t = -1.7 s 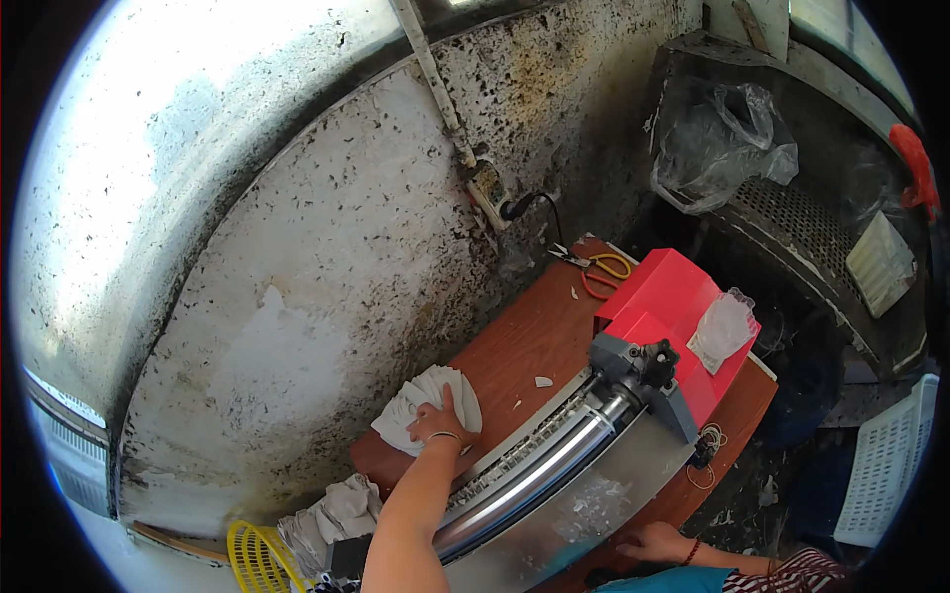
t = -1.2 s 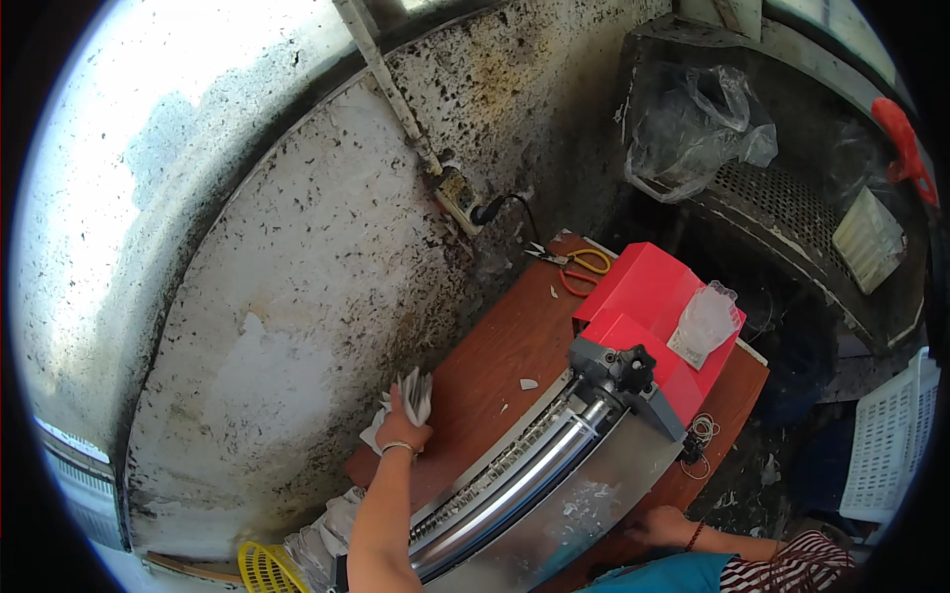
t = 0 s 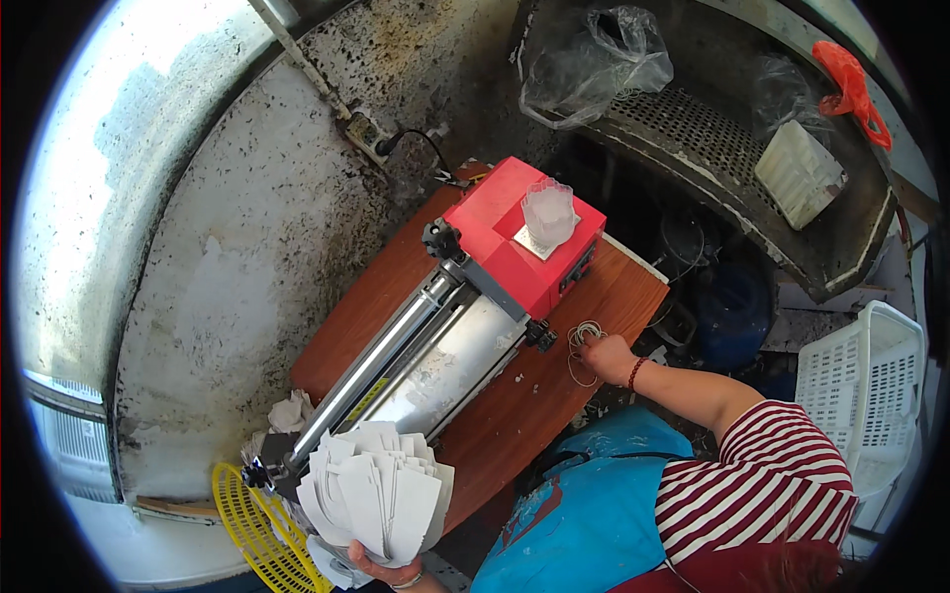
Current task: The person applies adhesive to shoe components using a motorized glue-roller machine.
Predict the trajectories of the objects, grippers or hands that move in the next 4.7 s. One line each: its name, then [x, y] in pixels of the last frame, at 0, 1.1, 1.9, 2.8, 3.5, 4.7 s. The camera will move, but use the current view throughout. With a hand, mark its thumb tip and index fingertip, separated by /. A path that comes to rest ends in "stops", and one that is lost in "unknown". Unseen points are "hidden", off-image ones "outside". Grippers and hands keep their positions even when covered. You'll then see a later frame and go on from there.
fanned stack of white shoe pieces: [376, 489] [445, 546] [432, 573] [410, 591] outside [348, 583]
thin rubber band: [583, 368] hidden hidden outside outside outside
left hand: [354, 544]/[346, 521] outside/[411, 538] outside/[408, 566] outside/[369, 588] outside/[409, 590] outside
right hand: [591, 360]/[589, 352] [479, 489]/[479, 485] [415, 548]/[420, 546] outside outside outside

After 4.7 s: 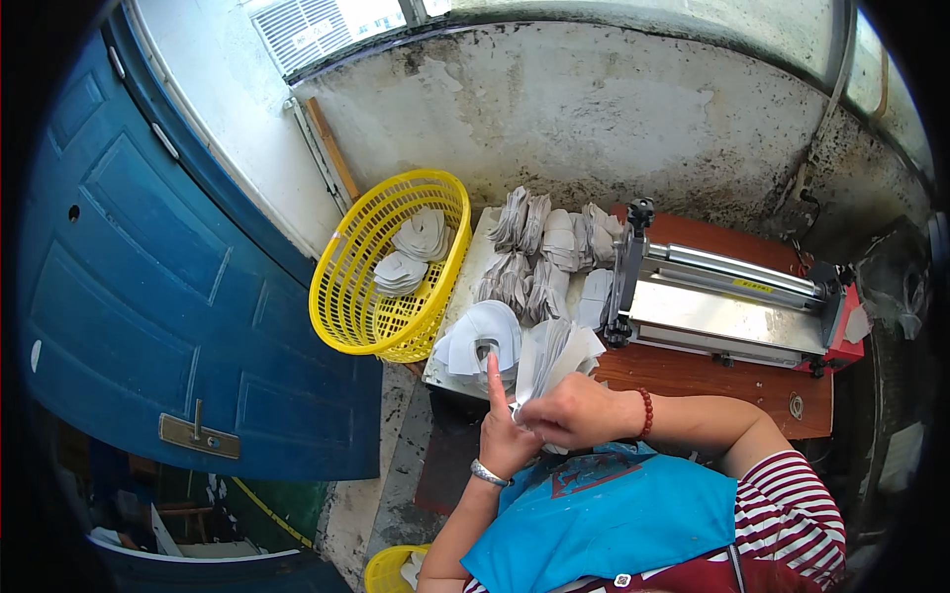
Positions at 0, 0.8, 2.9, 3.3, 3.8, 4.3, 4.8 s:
fanned stack of white shoe pieces: [552, 371] [534, 354] [433, 251] stops
stack of white U-shaped shoe pieces: [482, 337] [482, 337] [482, 337] [498, 344] [501, 344] [525, 358] [528, 356]
thin rubber band: [518, 411] [477, 394] hidden hidden hidden hidden hidden
thin rubber band: hidden hidden hidden hidden [475, 352] [493, 364] [521, 360]
left hand: [557, 420]/[487, 359] [523, 404]/[455, 343] [462, 354]/[455, 332] [483, 350]/[467, 327] [496, 365]/[479, 336] [515, 382]/[498, 341] [525, 383]/[516, 331]
right hand: [539, 431]/[532, 424] [496, 407]/[489, 399] [543, 399]/[542, 397] [550, 410]/[563, 416] [508, 382]/[502, 365] [512, 383]/[507, 369] [531, 370]/[539, 367]

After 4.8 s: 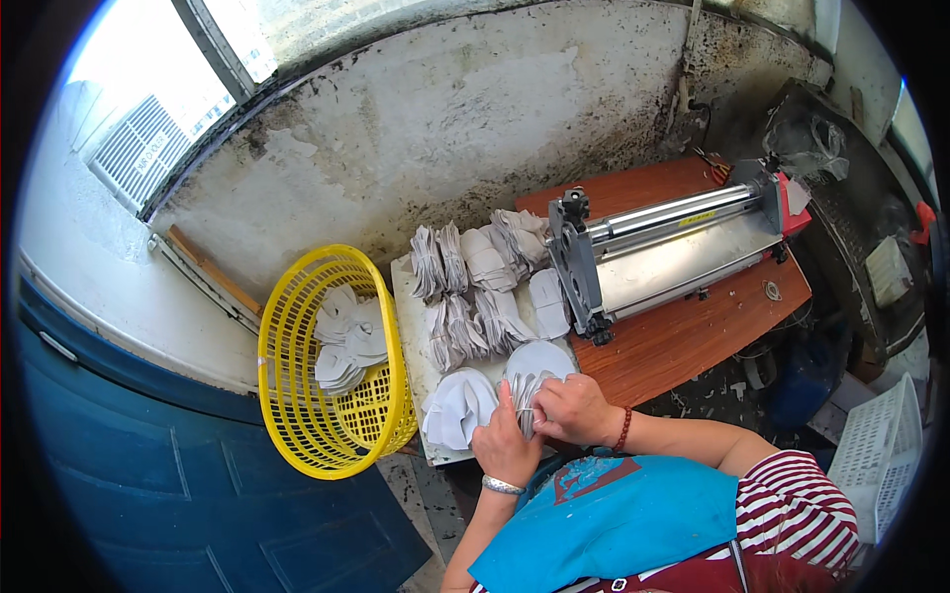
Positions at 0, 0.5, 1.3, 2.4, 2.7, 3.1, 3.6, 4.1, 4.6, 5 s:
stack of white U-shaped shoe pieces: [531, 403] [555, 423] [683, 371] [765, 320] [760, 315] [727, 339] [720, 329] [741, 318] stops
thin rubber band: [527, 411] [563, 393] hidden [770, 289] hidden hidden hidden hidden hidden hidden
left hand: [539, 426]/[503, 385] [544, 451]/[522, 403] [663, 398]/[637, 354] [752, 348]/[746, 308] [750, 338]/[736, 304] [716, 340]/[700, 335] [695, 347]/[668, 334] [679, 359]/[671, 351] [669, 369]/[661, 361] [670, 370]/[664, 361]
right hand: [542, 415]/[548, 408] [572, 385]/[575, 395] [668, 386]/[664, 392] [773, 280]/[770, 277] [769, 294]/[751, 296] [751, 326]/[732, 327] [744, 325]/[744, 300] [806, 218]/[807, 211] [796, 194]/[794, 192] [812, 197]/[812, 191]

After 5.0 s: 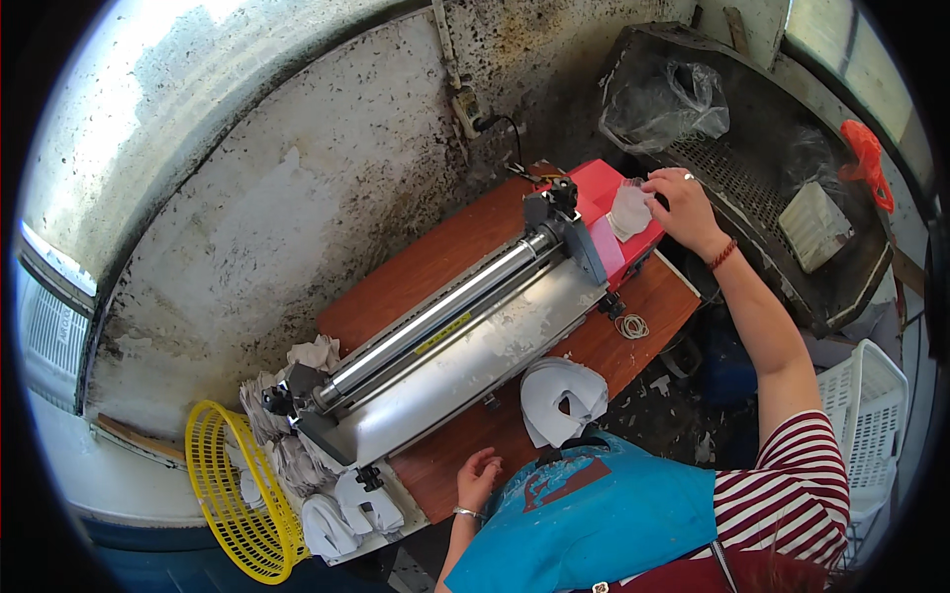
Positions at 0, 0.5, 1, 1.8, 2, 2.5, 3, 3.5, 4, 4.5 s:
thin bunch of white U-shaped pieces: hidden hidden hidden [507, 391] [514, 379] [518, 374] [505, 363] [501, 358] [505, 355] [492, 361]
left hand: [498, 463]/[495, 451] [505, 462]/[500, 445] [504, 465]/[499, 447] [457, 427]/[455, 408] [425, 370]/[424, 351] [448, 303]/[441, 298] [446, 307]/[447, 294] [446, 295]/[449, 289] [457, 285]/[457, 289] [416, 264]/[429, 256]
right hand: [652, 206]/[651, 197] [573, 384]/[572, 361] [573, 388]/[568, 368] [535, 370]/[532, 372] [522, 354]/[531, 366] [518, 347]/[530, 352] [519, 344]/[528, 357] [516, 337]/[526, 351] [505, 326]/[513, 339] [501, 336]/[505, 348]

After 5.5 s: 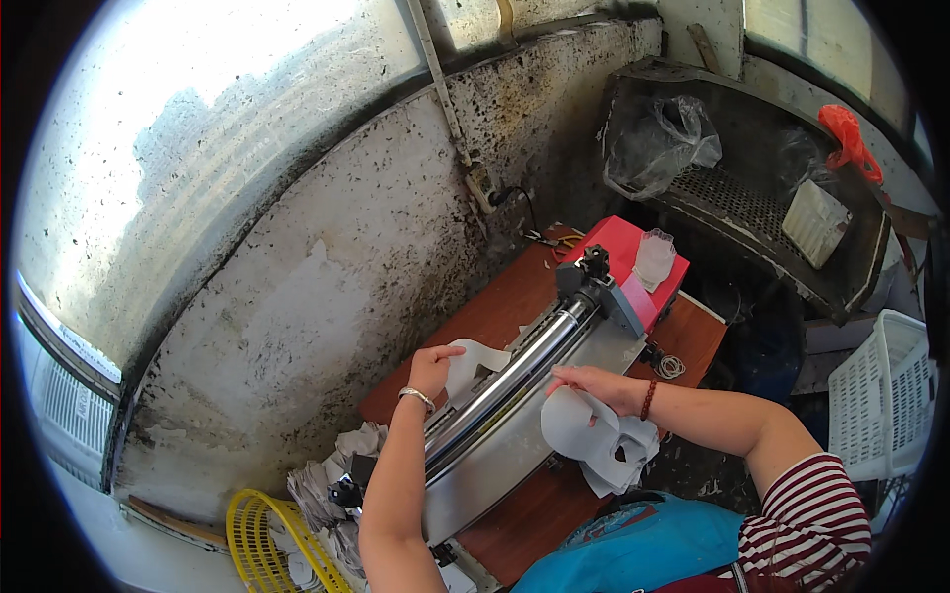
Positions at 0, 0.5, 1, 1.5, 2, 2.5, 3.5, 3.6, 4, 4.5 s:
thin bunch of white U-shaped pieces: [576, 423] [544, 421] hidden hidden hidden hidden hidden hidden hidden hidden
thick bunch of white U-shaped pieces: hidden hidden hidden hidden [607, 443] [595, 439] [566, 427] [569, 426] [555, 428] [567, 431]
white U-shaped shoe piece: [472, 365] [480, 355] [484, 358] [442, 342] [442, 355] stops
left hand: [446, 363]/[465, 351] [477, 363]/[478, 353] [467, 353]/[462, 347] [440, 362]/[438, 351] [528, 357]/[514, 356] [546, 334]/[530, 342] [498, 356]/[497, 360] [485, 356]/[484, 347] [485, 361]/[491, 358] [461, 340]/[466, 318]
right hand: [558, 382]/[557, 397] [554, 395]/[562, 387] [576, 410]/[583, 403] [621, 435]/[620, 412] [627, 444]/[623, 432] [615, 416]/[609, 411] [563, 388]/[566, 396] [568, 390]/[571, 395] [553, 390]/[560, 399] [564, 396]/[574, 400]

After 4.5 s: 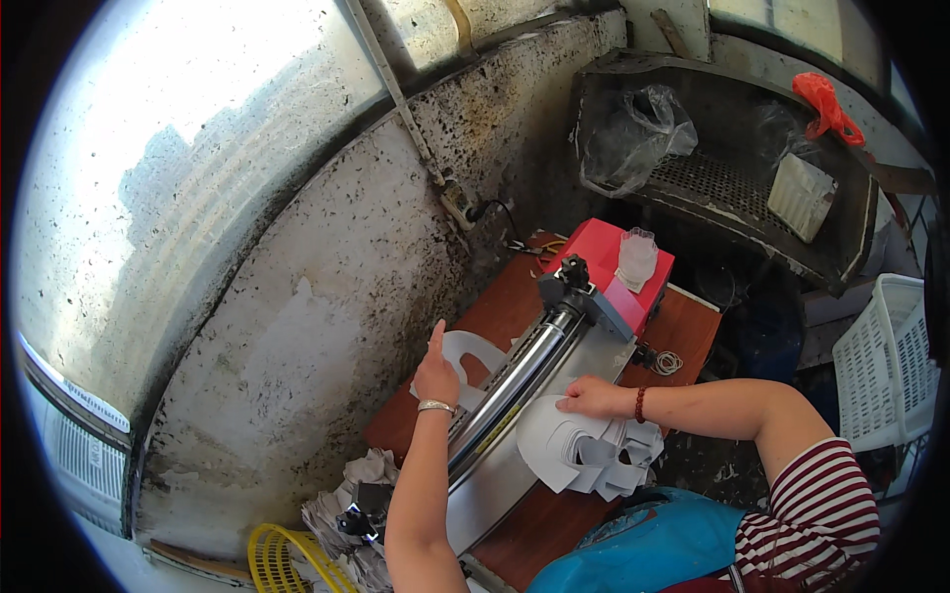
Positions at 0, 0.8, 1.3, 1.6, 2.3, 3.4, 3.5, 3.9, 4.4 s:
left hand: [450, 363]/[453, 340] [446, 363]/[454, 343] [450, 361]/[449, 338] [478, 382]/[485, 374] [485, 387]/[487, 383] [455, 364]/[465, 347] [474, 377]/[485, 368] [462, 370]/[459, 367] [427, 356]/[413, 342]
right hand: [558, 408]/[570, 410] [547, 403]/[561, 407] [552, 407]/[561, 408] [539, 396]/[550, 400] [537, 392]/[548, 400] [546, 399]/[560, 403] [539, 396]/[553, 400] [556, 404]/[568, 407] [559, 404]/[569, 407]

